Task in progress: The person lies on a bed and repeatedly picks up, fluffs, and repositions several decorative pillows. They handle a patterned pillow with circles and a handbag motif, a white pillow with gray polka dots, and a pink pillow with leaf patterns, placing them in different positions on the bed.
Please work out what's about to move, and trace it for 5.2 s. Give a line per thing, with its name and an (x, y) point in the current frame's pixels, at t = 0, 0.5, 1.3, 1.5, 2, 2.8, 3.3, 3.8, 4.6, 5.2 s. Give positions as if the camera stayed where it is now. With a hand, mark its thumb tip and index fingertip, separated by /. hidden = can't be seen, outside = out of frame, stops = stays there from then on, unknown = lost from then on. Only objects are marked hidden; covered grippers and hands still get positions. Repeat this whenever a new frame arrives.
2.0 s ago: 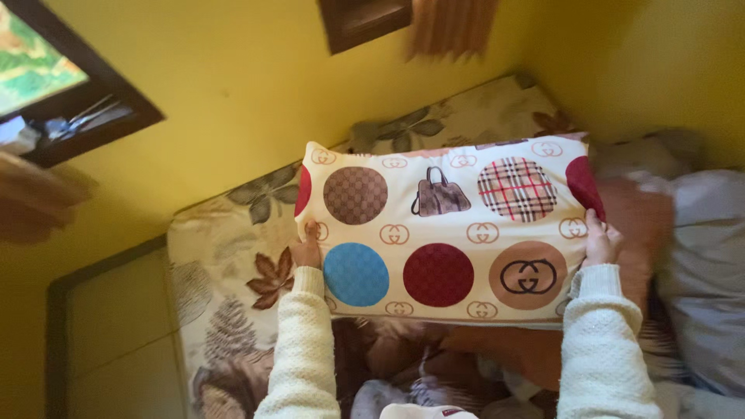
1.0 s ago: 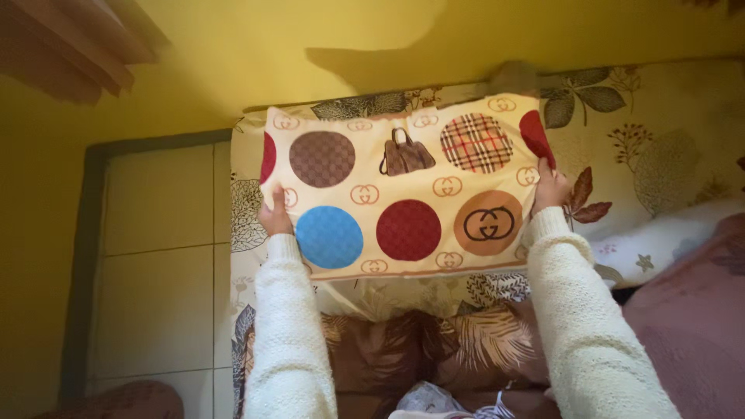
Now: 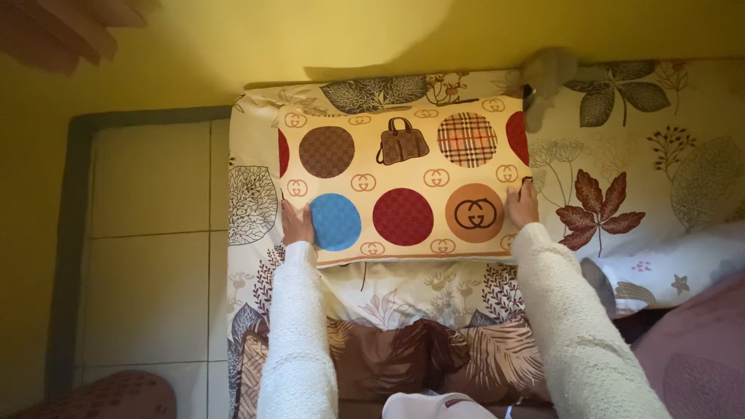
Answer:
cream pillow with circles and handbag motif: (403, 182) (403, 183) (395, 166) (393, 113) (376, 56) (379, 64) (386, 60) (407, 60) (407, 81) (407, 81)
left hand: (308, 206)/(283, 201) (315, 208)/(287, 201) (304, 183)/(291, 178) (292, 152)/(279, 144) (312, 96)/(287, 89) (332, 82)/(329, 72) (322, 87)/(287, 70) (343, 138)/(327, 98) (327, 130)/(326, 117) (409, 150)/(425, 132)
right hand: (512, 188)/(528, 178) (510, 190)/(520, 179) (494, 166)/(500, 151) (504, 120)/(503, 114) (479, 72)/(495, 56) (442, 40)/(455, 6) (458, 53)/(488, 23) (500, 118)/(491, 89) (548, 126)/(558, 113) outside/(741, 200)

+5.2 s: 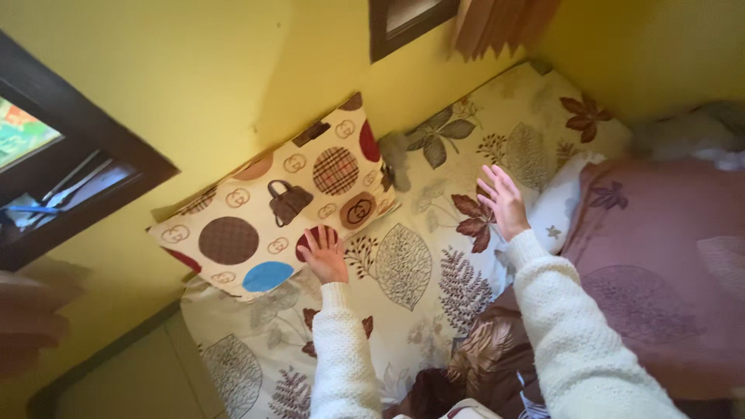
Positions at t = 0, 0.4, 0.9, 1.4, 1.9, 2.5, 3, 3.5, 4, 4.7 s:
left hand: (298, 249)/(306, 229) (347, 216)/(355, 195) (487, 183)/(494, 163) (644, 190)/(653, 178) outside outside outside outside outside outside
right hand: (501, 177)/(494, 167) (582, 186)/(568, 171) outside/(737, 223) outside outside outside outside outside outside outside

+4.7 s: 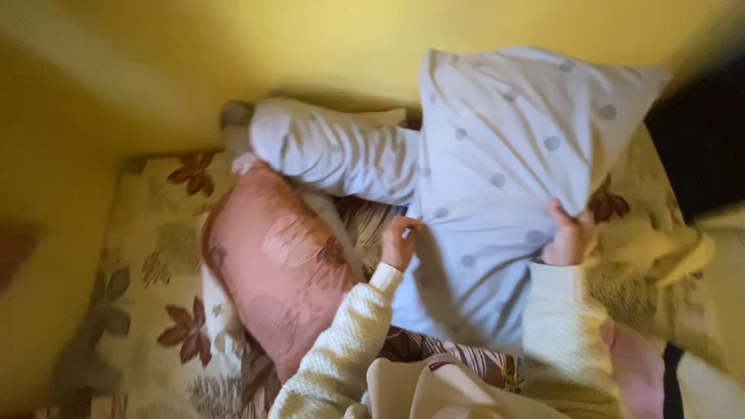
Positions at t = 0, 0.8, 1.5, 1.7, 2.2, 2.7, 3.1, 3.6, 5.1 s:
white rectangular pillow with gray polka dots: (503, 192) (256, 199) (273, 216) (256, 214) (287, 218) (151, 278) (285, 217) (295, 222) (284, 232)
left hand: (414, 229)/(417, 224) (166, 197)/(167, 189) (211, 281)/(209, 277) (181, 269)/(179, 261) (228, 286)/(219, 279) (18, 279)/outside (255, 265)/(246, 254) (301, 286)/(286, 270) (269, 206)/(253, 194)
right hand: (554, 205)/(568, 196) (323, 172)/(332, 163) (334, 231)/(334, 234) (342, 231)/(340, 232) (315, 249)/(329, 246) (115, 232)/(94, 212) (257, 257)/(250, 242) (299, 264)/(294, 244) (322, 195)/(321, 176)

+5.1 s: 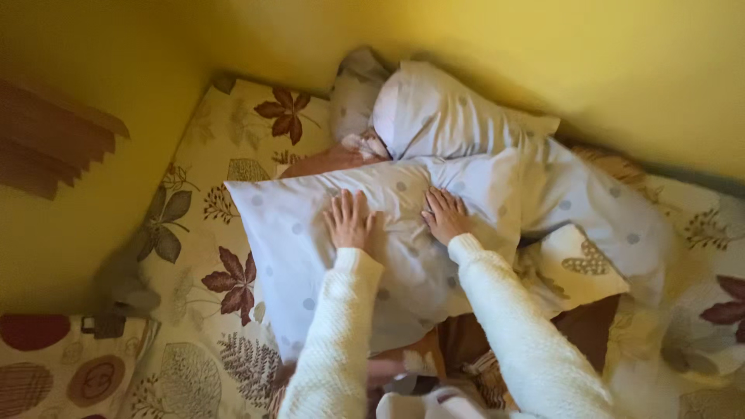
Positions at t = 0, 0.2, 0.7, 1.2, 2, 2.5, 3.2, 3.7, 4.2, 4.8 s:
white rectangular pillow with gray polka dots: (378, 244) (378, 247) (378, 265) (358, 196) (394, 219) (383, 245) (366, 251) (379, 266) (363, 274) (362, 240)
left hand: (372, 211)/(357, 190) (319, 199)/(304, 190) (308, 227)/(290, 229) (236, 232)/(214, 250) (346, 248)/(322, 224) (338, 227)/(312, 206) (358, 240)/(337, 216) (356, 254)/(335, 230) (285, 263)/(260, 282) (223, 286)/(240, 286)
right hand: (425, 212)/(430, 190) (432, 199)/(455, 167) (443, 207)/(461, 190) (497, 167)/(511, 141) (360, 233)/(355, 213) (398, 218)/(404, 195) (419, 227)/(430, 204) (387, 252)/(388, 225) (460, 211)/(477, 196) (523, 202)/(526, 188)

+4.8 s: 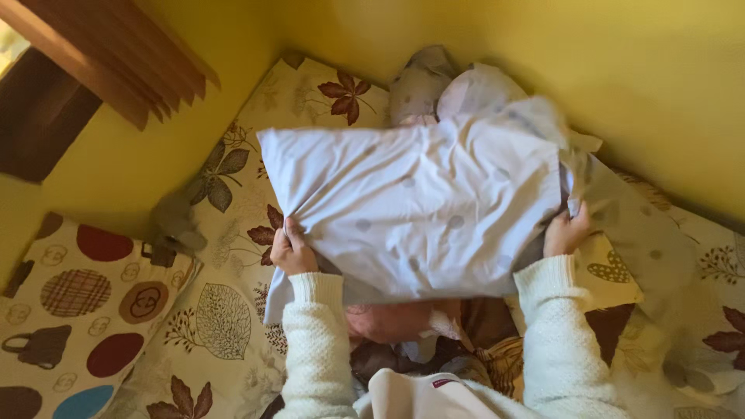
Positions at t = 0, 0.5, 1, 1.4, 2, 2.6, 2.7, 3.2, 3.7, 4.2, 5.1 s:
white rectangular pillow with gray polka dots: (419, 209) (411, 213) (418, 222) (410, 218) (401, 220) (404, 219) (398, 234) (398, 231) (400, 230) (427, 149) (426, 177)
left hand: (290, 222)/(301, 228) (296, 220)/(302, 225) (365, 250)/(352, 231) (405, 216)/(399, 193) (449, 213)/(449, 191) (406, 188)/(399, 163) (407, 215)/(396, 192) (336, 194)/(304, 207) (330, 203)/(302, 215) (293, 180)/(276, 172) (369, 160)/(350, 131)
right hand: (565, 209)/(571, 197) (524, 186)/(534, 172) (402, 248)/(398, 228) (435, 213)/(442, 188) (465, 219)/(473, 203) (450, 191)/(461, 172) (435, 221)/(444, 198) (470, 203)/(495, 204) (482, 204)/(504, 207) (551, 165)/(581, 150) (398, 177)/(403, 152)

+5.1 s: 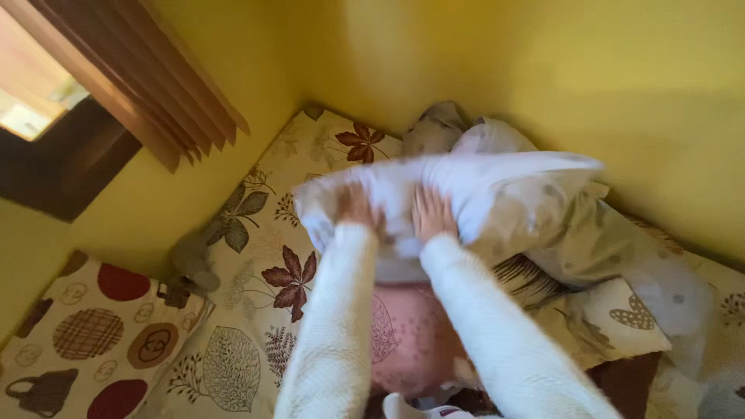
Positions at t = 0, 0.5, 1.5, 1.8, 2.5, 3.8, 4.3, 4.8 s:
white rectangular pillow with gray polka dots: (442, 212) (449, 226) (435, 243) (431, 253) (433, 252) (464, 267) (452, 271) (440, 274)
left hand: (388, 195)/(371, 168) (424, 214)/(411, 185) (408, 222)/(388, 220) (359, 228)/(326, 227) (329, 234)/(321, 240) (397, 247)/(380, 227) (428, 252)/(418, 229) (422, 267)/(413, 243)
right hand: (415, 211)/(420, 188) (467, 215)/(472, 196) (488, 210)/(499, 206) (502, 212)/(533, 202) (539, 223)/(548, 232) (425, 249)/(428, 226) (441, 250)/(447, 226) (448, 266)/(461, 243)

